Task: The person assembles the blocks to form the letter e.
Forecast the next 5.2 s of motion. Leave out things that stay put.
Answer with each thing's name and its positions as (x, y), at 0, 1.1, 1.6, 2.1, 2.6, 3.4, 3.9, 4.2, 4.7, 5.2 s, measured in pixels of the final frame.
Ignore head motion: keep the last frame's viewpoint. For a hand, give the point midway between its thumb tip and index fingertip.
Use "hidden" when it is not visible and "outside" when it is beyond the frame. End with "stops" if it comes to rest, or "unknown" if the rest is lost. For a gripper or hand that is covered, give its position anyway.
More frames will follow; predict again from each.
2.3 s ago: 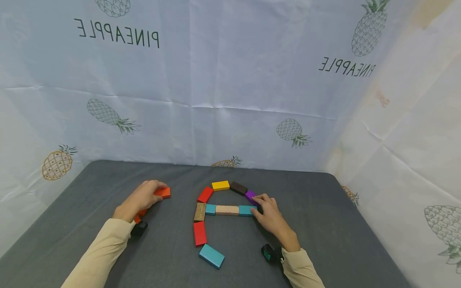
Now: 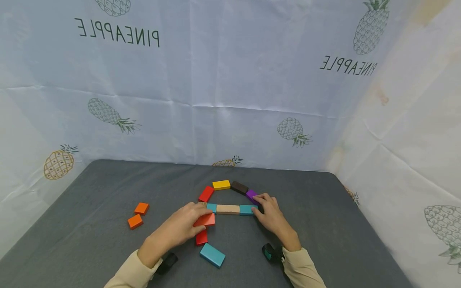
coral rectangular block: (205, 220) (221, 238) (227, 245) (232, 254) (235, 257) (239, 264) stops
left hand: (207, 224) (226, 242) (231, 251) (237, 262) (240, 265) (243, 273) (227, 256) (221, 259) (232, 273) (232, 273)

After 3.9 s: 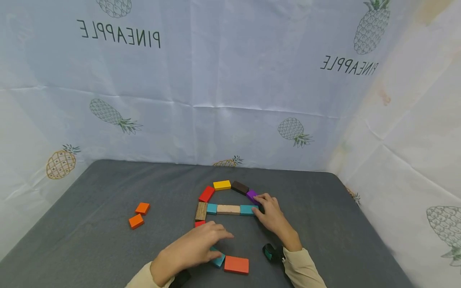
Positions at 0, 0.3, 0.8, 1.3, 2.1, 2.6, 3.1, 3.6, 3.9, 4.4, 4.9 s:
left hand: (227, 256) (221, 259) (232, 273) (232, 273) (230, 271) (229, 271) (227, 271) (225, 267) (210, 234) (204, 244) (180, 222)

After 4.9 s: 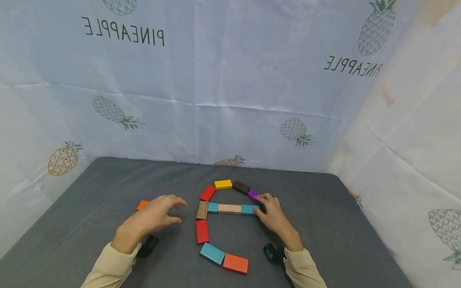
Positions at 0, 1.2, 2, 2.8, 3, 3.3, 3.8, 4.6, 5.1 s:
small orange square block: hidden hidden (152, 213) (159, 213) (164, 212) (172, 213) (186, 215) (192, 218) (209, 230)
small orange square block: (143, 204) (146, 207) (161, 205) stops
left hand: (181, 220) (148, 211) (155, 215) (159, 217) (165, 218) (174, 219) (188, 220) (195, 225) (211, 235)

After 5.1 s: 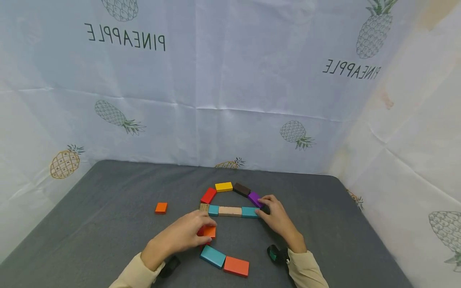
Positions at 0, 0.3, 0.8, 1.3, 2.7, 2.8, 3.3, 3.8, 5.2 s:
small orange square block: (210, 232) (218, 237) (237, 249) (251, 259) (255, 269) stops
left hand: (212, 238) (221, 244) (242, 256) (256, 267) (258, 279) (257, 279) (257, 277) (252, 271) (246, 260)

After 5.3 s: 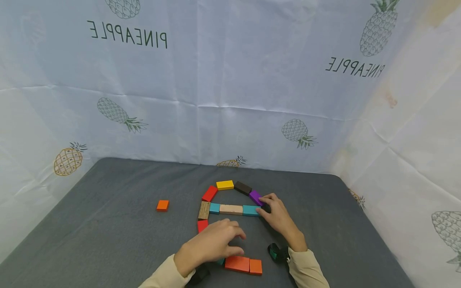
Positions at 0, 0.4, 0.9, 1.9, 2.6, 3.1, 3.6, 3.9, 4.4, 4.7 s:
small orange square block: (163, 206) (163, 206) (163, 206) (163, 206) (163, 206) (163, 205) (166, 206) (168, 207) (175, 202) (182, 202)
left hand: (244, 253) (232, 236) (220, 222) (186, 201) (170, 202) (163, 210) (164, 211) (165, 212) (173, 208) (179, 207)

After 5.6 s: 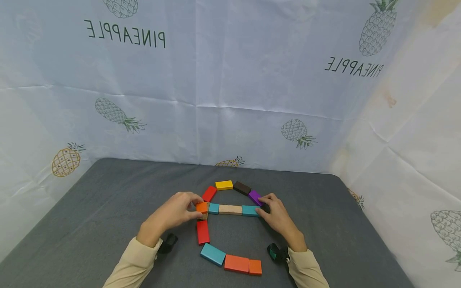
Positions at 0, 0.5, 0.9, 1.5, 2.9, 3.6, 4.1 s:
small orange square block: (202, 207) (219, 219) (224, 224) (243, 244) (270, 268) stops
left hand: (201, 213) (218, 225) (225, 230) (244, 251) (271, 277) (268, 276) (251, 265)

